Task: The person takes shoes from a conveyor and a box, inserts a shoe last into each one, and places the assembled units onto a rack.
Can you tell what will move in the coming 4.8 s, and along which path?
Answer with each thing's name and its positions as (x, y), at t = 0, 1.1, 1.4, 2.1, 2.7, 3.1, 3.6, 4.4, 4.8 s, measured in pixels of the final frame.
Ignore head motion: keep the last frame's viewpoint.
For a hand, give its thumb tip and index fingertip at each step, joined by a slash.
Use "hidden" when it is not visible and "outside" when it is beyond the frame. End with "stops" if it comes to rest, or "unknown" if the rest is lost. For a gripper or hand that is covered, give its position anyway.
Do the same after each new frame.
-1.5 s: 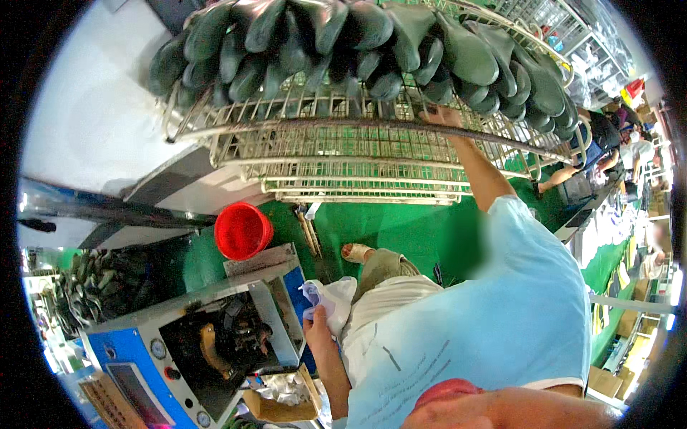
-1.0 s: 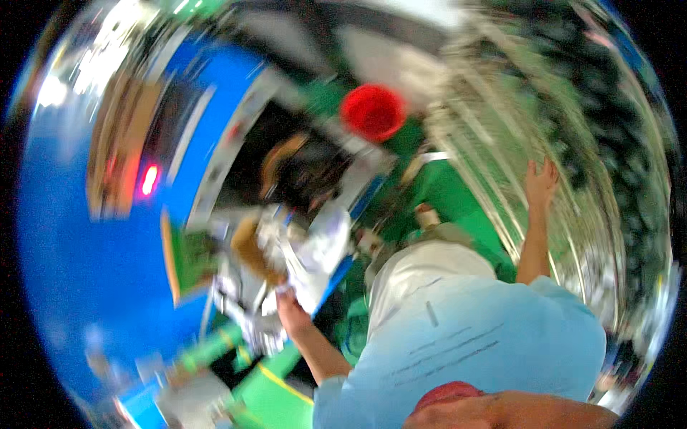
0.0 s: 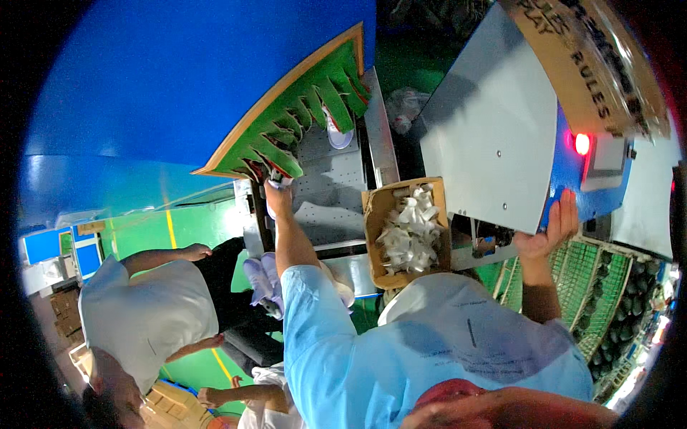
white and lavender sneaker: (279, 184) (553, 312) (562, 320) (544, 258) (525, 240) (528, 274) (515, 325) (577, 358) (592, 355)
dark green shoe last: hidden hidden hidden hidden hidden hidden (509, 239) (558, 350) hidden
small white paper piece: hidden hidden hidden (501, 244) (424, 247) hidden hidden hidden hidden
left hand: (286, 184)/(268, 181) (511, 314)/(508, 316) (506, 279)/(498, 278) (502, 252)/(498, 247) (436, 251)/(432, 254) (496, 259)/(496, 273) (473, 289)/(470, 288) (504, 296)/(499, 293) (470, 311)/(463, 303)
right hand: (539, 229)/(556, 198) (536, 269)/(521, 265) (531, 294)/(525, 260) (522, 242)/(540, 208) (511, 223)/(525, 197) (518, 280)/(535, 263) (504, 252)/(501, 241) (556, 348)/(560, 352) (565, 331)/(570, 335)

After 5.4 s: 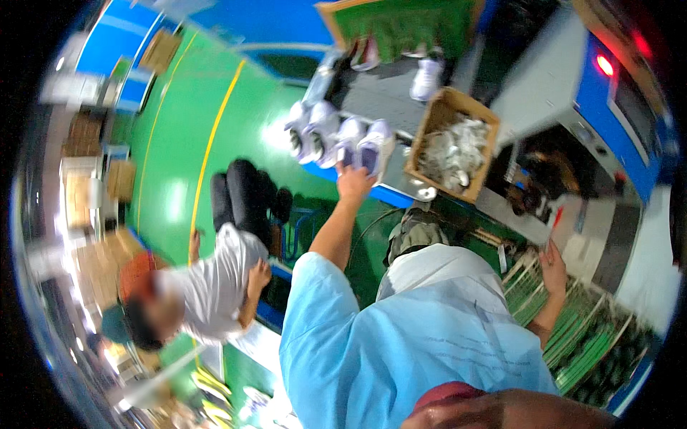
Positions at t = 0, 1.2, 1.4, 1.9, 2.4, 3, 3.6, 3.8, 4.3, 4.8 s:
white and lavender sneaker: (427, 77) (427, 77) (427, 77) (415, 69) (426, 59) (576, 166) (579, 255) (575, 256) (579, 215) (567, 175)
left hand: (377, 179)/(365, 175) (325, 279)/(325, 280) (368, 206)/(364, 204) (411, 90)/(394, 80) (403, 81)/(403, 77) (498, 145)/(489, 136) (530, 200)/(525, 208) (529, 218)/(521, 214) (533, 221)/(531, 214) (497, 184)/(494, 189)
right hand: (543, 253)/(552, 241) (538, 173)/(532, 161) (595, 120)/(612, 102) (578, 125)/(591, 111) (575, 134)/(593, 123) (522, 176)/(570, 154) (554, 248)/(557, 211) (549, 253)/(542, 220) (567, 213)/(578, 203) (534, 182)/(558, 169)

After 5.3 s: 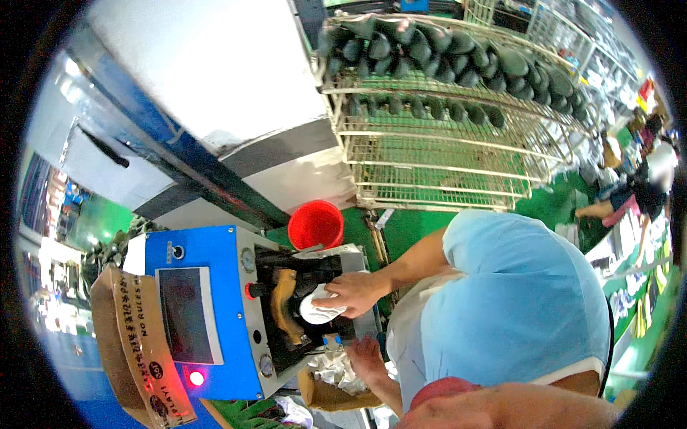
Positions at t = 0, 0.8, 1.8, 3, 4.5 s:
white and lavender sneaker: (322, 304) (395, 321) (422, 263) (397, 424) (397, 424)
white and lavender sneaker: hidden hidden hidden outside (374, 288)
dark green shoe last: hidden (382, 270) (512, 115) hidden hidden
left hand: (345, 347)/(356, 339) (365, 338)/(374, 329) (417, 271)/(411, 280) outside (367, 343)/(376, 329)
right hand: (345, 313)/(314, 300) (409, 278)/(386, 255) (506, 124)/(511, 119) (260, 384)/(237, 371) (372, 287)/(338, 282)

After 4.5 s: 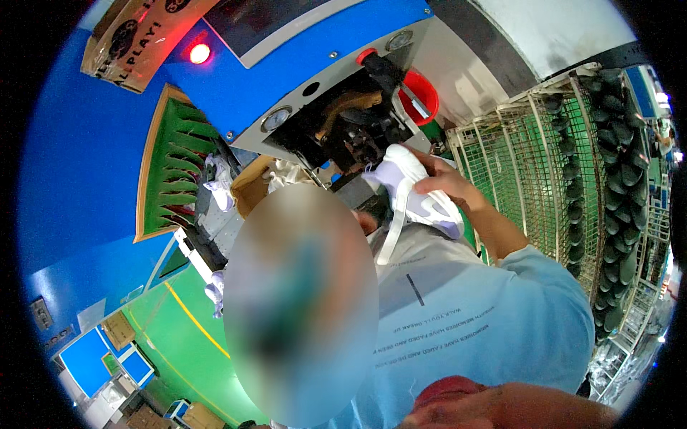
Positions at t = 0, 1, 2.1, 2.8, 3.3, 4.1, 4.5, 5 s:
white and lavender sneaker: (259, 282) (259, 282) hidden hidden hidden (259, 276) (336, 378) hidden
white and lavender sneaker: (416, 193) (367, 148) (397, 224) (427, 224) (433, 233) (276, 263) (346, 359) hidden
dark green shoe last: hidden hidden (369, 141) (566, 287) hidden hidden hidden hidden
left hand: (352, 214)/(368, 215) (366, 187)/(369, 183) (376, 212)/(389, 211) (418, 226)/(416, 220) (421, 234)/(420, 238) (289, 276)/(285, 280) (358, 371)/(355, 375) (365, 400)/(368, 397)
right hand: (417, 191)/(397, 150) (359, 154)/(346, 113) (379, 169)/(391, 148) (558, 282)/(566, 289) (566, 270)/(569, 274) (453, 164)/(448, 141) (405, 160)/(389, 144) (354, 184)/(343, 175)

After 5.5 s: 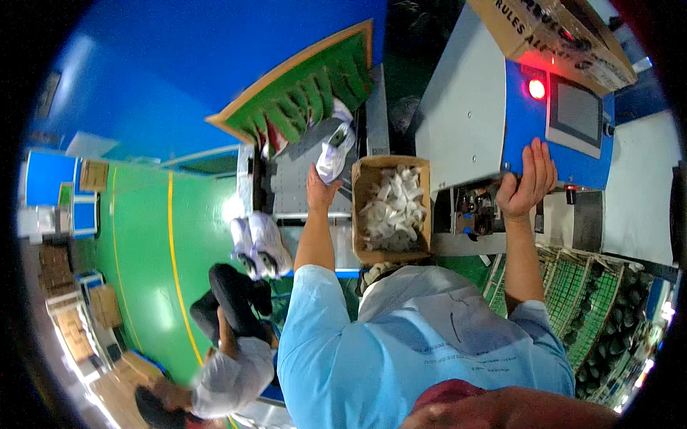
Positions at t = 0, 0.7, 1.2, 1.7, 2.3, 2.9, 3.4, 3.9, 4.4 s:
white and lavender sneaker: (335, 150) (337, 159) (463, 224) (512, 277) (518, 248) (502, 215) (513, 232) (460, 289) (471, 298)
dark green shoe last: hidden hidden hidden hidden hidden hidden hidden (497, 225) (528, 355)
small white paper piece: hidden hidden hidden hidden (492, 259) (450, 241) hidden hidden hidden
left hand: (335, 183)/(311, 166) (328, 181)/(328, 170) (433, 228)/(426, 221) (481, 251)/(484, 258) (492, 267)/(490, 260) (450, 239)/(448, 244) (470, 239)/(468, 248) (457, 277)/(458, 278) (475, 292)/(466, 284)
right hand: (511, 169)/(526, 144) (495, 194)/(520, 172) (466, 271)/(516, 216) (527, 277)/(514, 246) (523, 242)/(530, 222) (493, 215)/(514, 190) (498, 251)/(525, 230) (495, 245)/(499, 234) (514, 357)/(520, 361)

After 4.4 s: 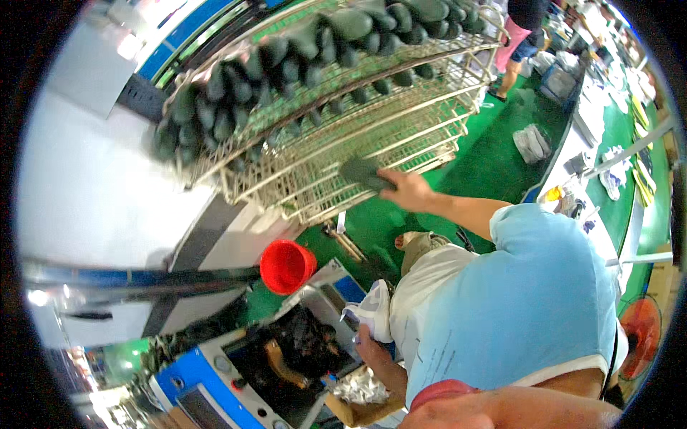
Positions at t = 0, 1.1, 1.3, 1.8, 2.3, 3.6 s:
white and lavender sneaker: (371, 312) (385, 308) (384, 387) (430, 402) (440, 409) (440, 409)
white and lavender sneaker: outside outside outside outside outside (327, 371)
left hand: (363, 327)/(365, 323) (376, 337)/(379, 330) (401, 417)/(389, 406) (442, 390)/(446, 392) (399, 428)/outside (374, 364)/(373, 360)
right hand: (383, 196)/(382, 171) (357, 162)/(354, 144) (358, 255)/(336, 251) (287, 410)/(272, 413) outside (322, 339)/(327, 351)

